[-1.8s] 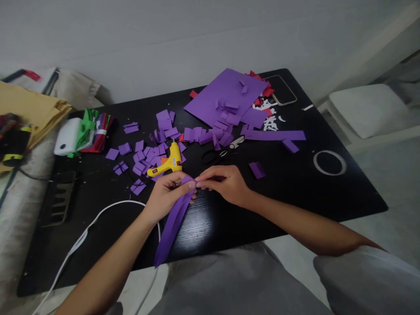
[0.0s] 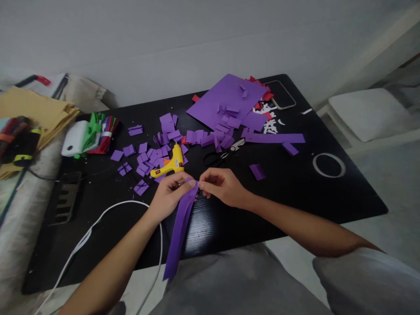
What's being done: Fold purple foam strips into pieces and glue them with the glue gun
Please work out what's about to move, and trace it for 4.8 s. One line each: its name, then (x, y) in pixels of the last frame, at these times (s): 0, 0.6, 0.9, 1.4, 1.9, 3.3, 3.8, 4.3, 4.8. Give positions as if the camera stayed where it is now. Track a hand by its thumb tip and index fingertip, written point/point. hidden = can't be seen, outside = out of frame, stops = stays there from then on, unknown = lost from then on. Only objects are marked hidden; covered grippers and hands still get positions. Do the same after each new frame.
long purple foam strip: (180, 226) (181, 218) (183, 214) (185, 204) (185, 203) (204, 165) (191, 180) (211, 194) (218, 209)
left hand: (196, 182)/(195, 187) (198, 182)/(197, 185) (199, 184)/(196, 186) (198, 183)/(197, 184) (199, 184)/(196, 188) (193, 183)/(188, 187) (172, 167)/(163, 157) (193, 175)/(189, 182) (203, 184)/(199, 191)
right hand: (197, 185)/(200, 186) (200, 178)/(204, 180) (202, 174)/(205, 176) (202, 171)/(206, 174) (199, 176)/(206, 181) (222, 144)/(226, 151) (207, 199)/(202, 195) (195, 189)/(197, 188) (197, 179)/(198, 181)

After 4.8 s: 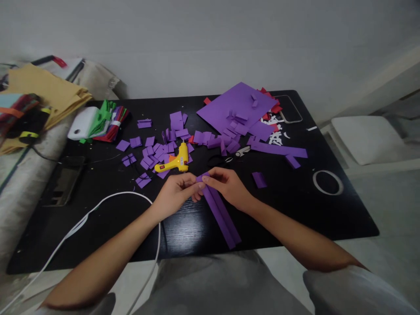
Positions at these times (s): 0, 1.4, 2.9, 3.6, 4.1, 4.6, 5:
long purple foam strip: (219, 211) (222, 214) (230, 208) (226, 213) (224, 204) stops
left hand: (207, 185)/(201, 191) (206, 186)/(203, 194) (202, 187)/(203, 183) (199, 182)/(197, 186) (196, 178)/(195, 183) (194, 175)/(192, 180) (200, 179)/(199, 183)
right hand: (202, 179)/(202, 181) (202, 178)/(204, 182) (203, 181)/(204, 185) (199, 183)/(203, 186) (201, 182)/(198, 188) (199, 182)/(195, 189) (198, 186)/(195, 191)

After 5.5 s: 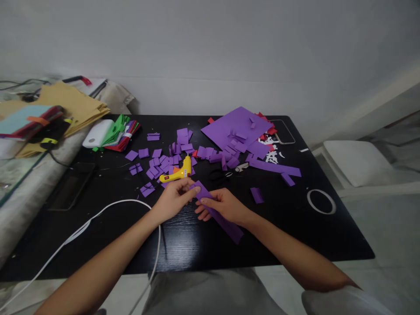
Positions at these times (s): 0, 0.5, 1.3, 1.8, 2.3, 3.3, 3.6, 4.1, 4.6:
long purple foam strip: (217, 211) (215, 207) (212, 207) (210, 200) (206, 197) (200, 192) (201, 191) (203, 191) (185, 182)
left hand: (201, 189)/(196, 194) (202, 190)/(194, 196) (202, 193)/(198, 197) (204, 192)/(198, 198) (203, 192)/(197, 201) (192, 184)/(187, 191) (182, 174)/(178, 183) (183, 172)/(182, 170) (163, 161)/(161, 167)

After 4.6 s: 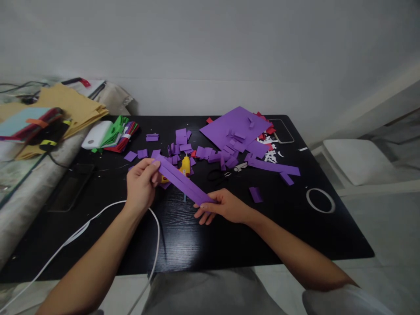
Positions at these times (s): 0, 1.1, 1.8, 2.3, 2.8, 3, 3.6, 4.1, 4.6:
long purple foam strip: (183, 182) (183, 225) (183, 222) (179, 228) (180, 221) (178, 222) (184, 214) (184, 209) (183, 210)
left hand: (161, 161)/(159, 168) (201, 188)/(197, 192) (206, 194)/(202, 197) (209, 200)/(203, 210) (207, 198)/(205, 212) (208, 203)/(205, 214) (203, 201)/(203, 215) (202, 199)/(198, 208) (205, 199)/(204, 202)
right hand: (200, 208)/(194, 208) (200, 197)/(204, 189) (204, 193)/(206, 189) (201, 205)/(205, 198) (206, 199)/(205, 196) (207, 203)/(200, 201) (210, 195)/(205, 192) (212, 187)/(205, 187) (204, 195)/(207, 189)

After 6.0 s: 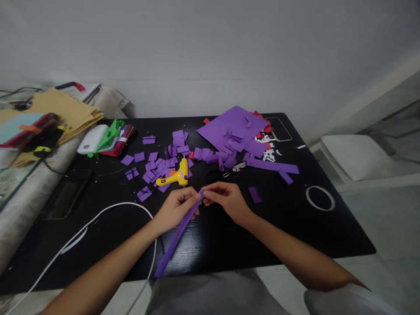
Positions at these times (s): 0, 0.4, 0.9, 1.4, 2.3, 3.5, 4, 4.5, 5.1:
long purple foam strip: (180, 230) (176, 232) (176, 234) (180, 226) (178, 225) (179, 223) (178, 232) (183, 221) (188, 212)
right hand: (204, 194)/(202, 190) (202, 201)/(202, 190) (202, 201)/(203, 196) (203, 203)/(202, 199) (203, 203)/(202, 199) (201, 204)/(202, 199) (201, 203)/(204, 203) (206, 193)/(209, 196) (207, 188)/(209, 191)

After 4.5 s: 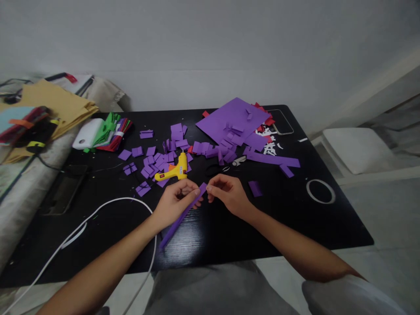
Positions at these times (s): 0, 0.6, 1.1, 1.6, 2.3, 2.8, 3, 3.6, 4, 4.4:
long purple foam strip: (182, 216) (187, 207) (187, 207) (191, 205) (193, 197) (200, 191) (200, 191) (200, 192) stops
right hand: (205, 188)/(209, 191) (206, 183)/(208, 186) (203, 186)/(205, 188) (201, 193)/(204, 191) (214, 174)/(216, 176) (201, 188)/(203, 189) (202, 187)/(203, 190) (202, 188)/(203, 192) (202, 189)/(203, 194) (199, 192)/(202, 191)

